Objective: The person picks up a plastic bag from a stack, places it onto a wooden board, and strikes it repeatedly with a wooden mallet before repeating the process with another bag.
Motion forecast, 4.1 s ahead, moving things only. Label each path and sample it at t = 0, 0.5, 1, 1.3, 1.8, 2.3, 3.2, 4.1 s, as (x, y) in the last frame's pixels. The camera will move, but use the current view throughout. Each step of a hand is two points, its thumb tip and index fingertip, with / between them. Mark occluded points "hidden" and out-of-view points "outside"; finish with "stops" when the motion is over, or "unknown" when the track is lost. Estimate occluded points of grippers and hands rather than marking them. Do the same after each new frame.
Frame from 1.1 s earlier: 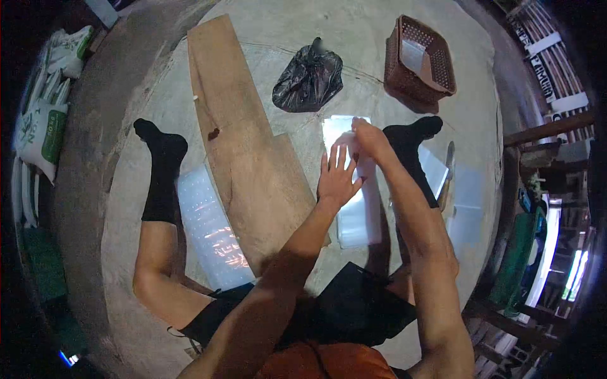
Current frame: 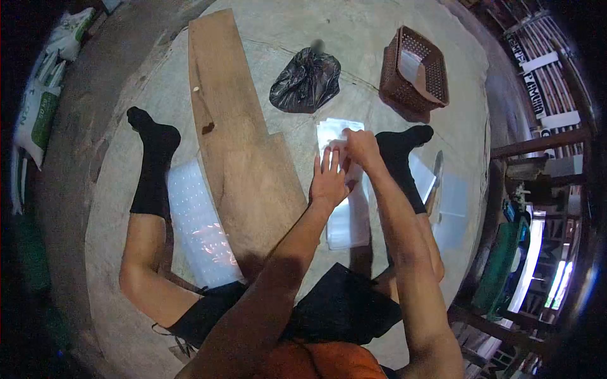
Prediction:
clear plastic bag: (345, 186) (347, 213) (270, 219) (259, 215) (264, 201) (263, 205) (255, 196) (249, 187)
left hand: (353, 181)/(344, 159) (325, 223)/(325, 205) (233, 222)/(228, 218) (222, 221)/(218, 217) (206, 212)/(206, 202) (207, 204)/(206, 201) (253, 172)/(267, 149) (249, 176)/(253, 158)
right hand: (347, 139)/(349, 139) (375, 198)/(363, 192) (303, 210)/(309, 177) (299, 198)/(299, 197) (324, 195)/(324, 191) (329, 196)/(330, 198) (282, 243)/(277, 250) (187, 92)/(201, 99)

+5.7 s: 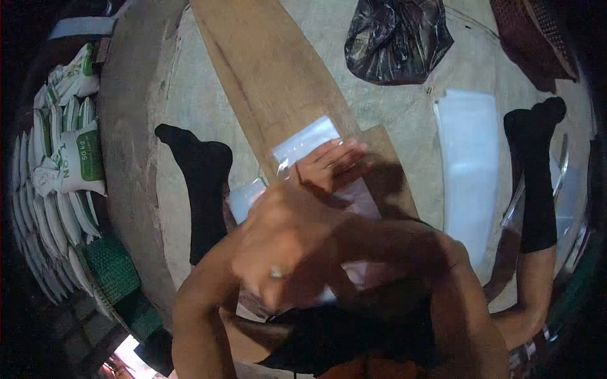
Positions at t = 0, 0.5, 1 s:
clear plastic bag: (349, 197) (349, 230) (356, 203)
small wooden-handled striking tool: (277, 269) (292, 192) (296, 279)
left hand: (345, 192)/(363, 162) (342, 174)/(356, 151) (352, 189)/(368, 170)
right hand: (264, 209)/(264, 202) (279, 205)/(286, 201) (275, 241)/(278, 227)

